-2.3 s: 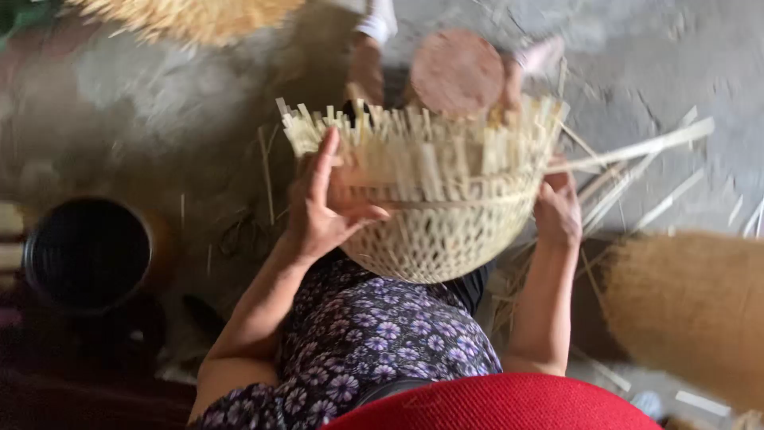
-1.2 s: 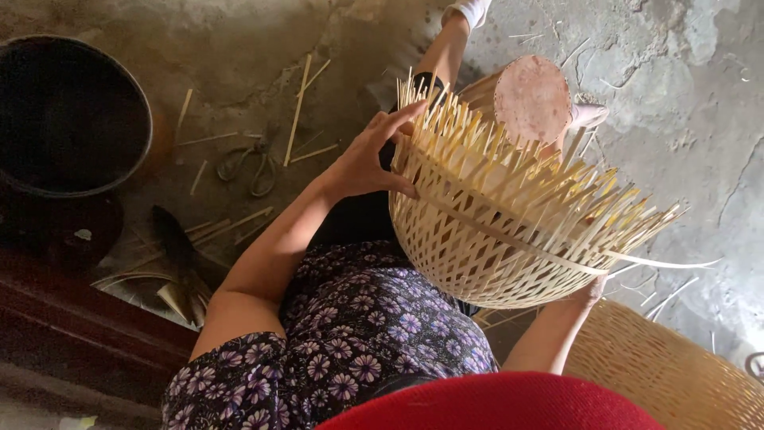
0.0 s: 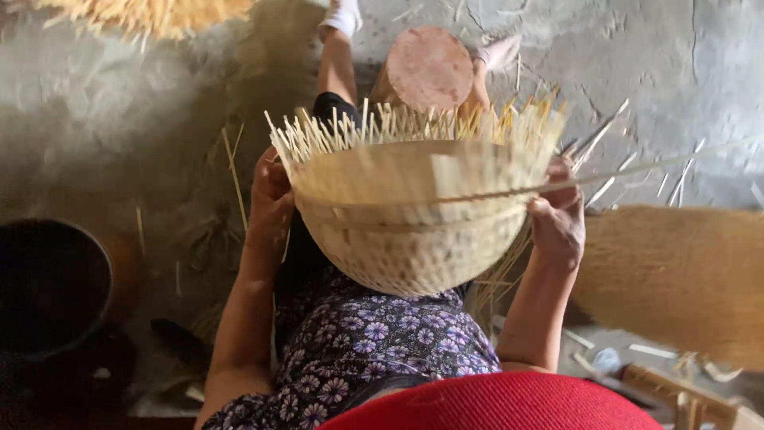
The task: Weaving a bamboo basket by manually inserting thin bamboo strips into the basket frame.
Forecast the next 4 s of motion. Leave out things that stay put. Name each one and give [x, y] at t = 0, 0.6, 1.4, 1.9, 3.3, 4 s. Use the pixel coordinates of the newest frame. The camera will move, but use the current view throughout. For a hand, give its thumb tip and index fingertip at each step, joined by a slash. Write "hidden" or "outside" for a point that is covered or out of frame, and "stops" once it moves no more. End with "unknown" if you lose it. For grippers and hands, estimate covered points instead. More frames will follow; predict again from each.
long thin bamboo weaving strip: [567, 183] [578, 153] [561, 186] [574, 167] [560, 195] [499, 178]
left hand: [297, 191]/[282, 142] [295, 178]/[281, 170] [386, 202]/[387, 177] [393, 199]/[401, 185] [416, 198]/[394, 191] [409, 192]/[400, 185]
right hand: [540, 203]/[539, 163] [523, 194]/[534, 141] [501, 179]/[497, 190] [438, 188]/[450, 160] [445, 228]/[463, 224] [472, 179]/[494, 178]

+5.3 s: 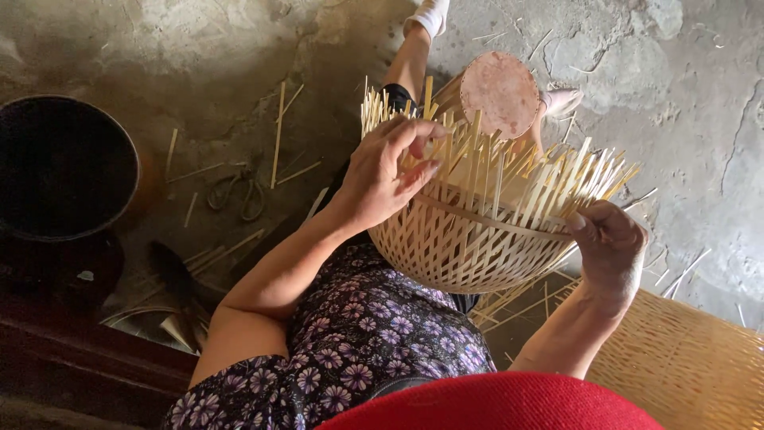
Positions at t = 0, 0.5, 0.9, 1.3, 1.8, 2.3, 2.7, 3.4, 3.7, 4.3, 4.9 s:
left hand: [436, 162]/[436, 138] [436, 167]/[449, 129] [436, 155]/[432, 147] [448, 170]/[443, 143] [448, 157]/[444, 142] [455, 161]/[448, 159] [453, 164]/[448, 159] [453, 175]/[451, 160] [452, 172]/[448, 156] [464, 168]/[462, 137] [470, 162]/[475, 122]
right hand: [570, 216]/[576, 218] [573, 217]/[578, 224] [586, 218]/[592, 220] [587, 216]/[593, 219] [585, 217]/[593, 221] [584, 215]/[589, 222] [585, 216]/[593, 219] [580, 218]/[589, 226] [579, 218]/[587, 228] [576, 216]/[584, 223] [569, 217]/[577, 224]

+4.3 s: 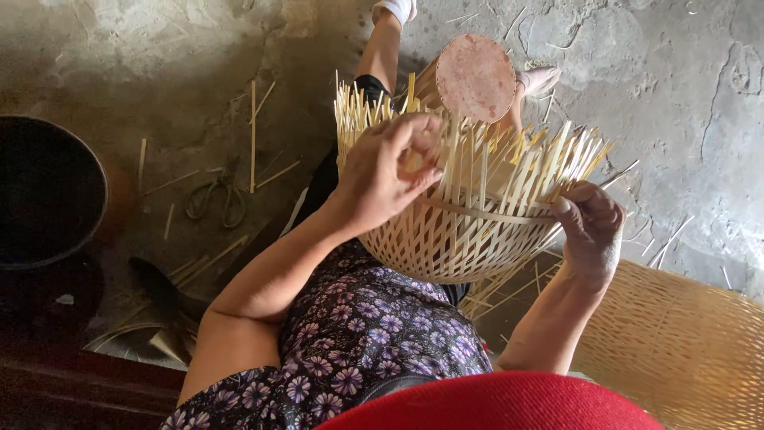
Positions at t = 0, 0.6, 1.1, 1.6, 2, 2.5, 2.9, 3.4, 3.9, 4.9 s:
long thin bamboo weaving strip: [557, 202] [550, 203] [550, 200] [547, 202] [546, 203] [543, 201] [541, 200] [541, 199] [541, 206] [534, 209]
left hand: [438, 164]/[432, 133] [443, 159]/[444, 118] [449, 174]/[458, 141] [452, 171]/[442, 157] [449, 172]/[433, 164] [443, 178]/[443, 159] [438, 175]/[441, 158] [445, 165]/[436, 152] [440, 177]/[438, 146] [450, 186]/[442, 176]
right hand: [555, 202]/[564, 207] [548, 202]/[557, 209] [547, 202]/[556, 207] [546, 201]/[555, 208] [544, 201]/[551, 206] [542, 201]/[547, 208] [539, 199]/[548, 208] [540, 197]/[546, 203] [540, 205]/[545, 210] [533, 204]/[542, 211]

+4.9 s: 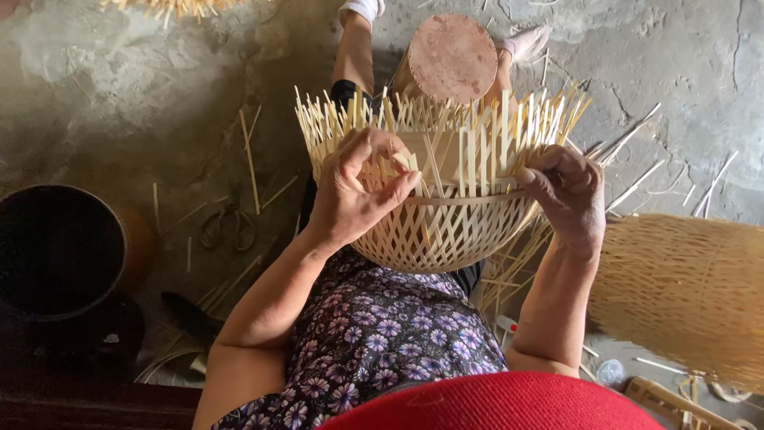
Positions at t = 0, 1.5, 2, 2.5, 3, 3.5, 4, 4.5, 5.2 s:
unfinished bowl-shaped bamboo basket: [434, 184] [435, 186] [435, 185] [432, 184] [428, 185] [424, 188] [428, 193] [436, 188] [450, 187]
long thin bamboo weaving strip: [523, 178] [519, 175] [597, 164] [568, 161] [569, 162] [565, 167] [581, 168] [538, 174] [579, 173]
left hand: [415, 177]/[402, 169] [412, 165]/[402, 152] [412, 169]/[405, 164] [407, 168]/[402, 168] [407, 165]/[409, 135] [418, 162]/[410, 151] [433, 175]/[425, 145] [434, 169]/[431, 159] [387, 161]/[358, 113]
right hand: [520, 174]/[532, 178] [517, 170]/[529, 176] [438, 180]/[447, 156] [422, 173]/[434, 163] [425, 170]/[439, 161] [432, 174]/[448, 171] [460, 181]/[464, 175] [531, 172]/[544, 168] [555, 194]/[580, 177]

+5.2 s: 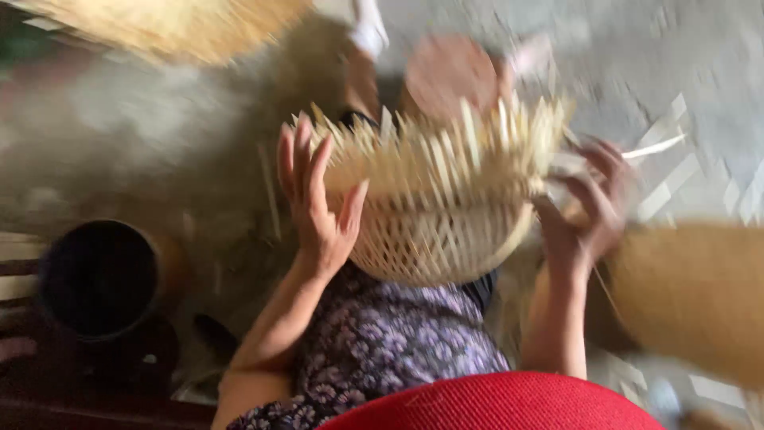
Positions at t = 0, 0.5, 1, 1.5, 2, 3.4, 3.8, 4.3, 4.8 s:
unfinished bowl-shaped bamboo basket: [430, 197] [438, 194] [427, 199] [428, 208] [430, 217] [426, 218] [421, 216] [416, 215] [422, 210]
long thin bamboo weaving strip: [561, 174] [554, 164] [554, 164] [609, 186] [610, 206] [589, 219] [584, 216] [568, 229] [597, 180]
left hand: [362, 177]/[325, 138] [308, 176]/[342, 164] [314, 182]/[336, 174] [425, 209]/[427, 191] [428, 215]/[423, 206] [426, 225]/[409, 201] [423, 220]/[407, 202] [422, 214]/[414, 205] [414, 208]/[406, 200]
right hand: [531, 197]/[552, 179] [519, 188]/[531, 176] [550, 194]/[549, 169] [474, 187]/[480, 165] [442, 203]/[465, 196] [425, 197]/[432, 156] [428, 190]/[442, 199] [463, 216]/[468, 211] [489, 194]/[508, 192]

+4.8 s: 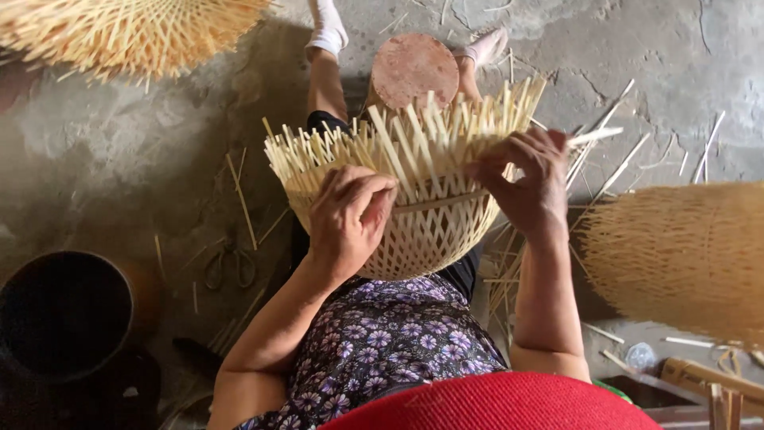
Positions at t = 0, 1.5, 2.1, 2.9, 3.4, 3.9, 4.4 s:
unfinished bowl-shaped bamboo basket: [402, 191] [436, 182] [421, 181] [417, 196] [408, 198] [399, 197] [398, 195]
long thin bamboo weaving strip: [573, 141] [560, 130] [526, 133] [490, 160] [496, 153] [506, 152] [514, 149]
left hand: [394, 190]/[385, 183] [391, 184]/[383, 173] [395, 184]/[382, 177] [342, 173]/[338, 172] [362, 180]/[351, 171] [333, 175]/[330, 176] [347, 185]/[339, 180]
right hand: [467, 167]/[485, 162] [495, 160]/[491, 150] [478, 152]/[497, 146] [493, 160]/[509, 161] stops

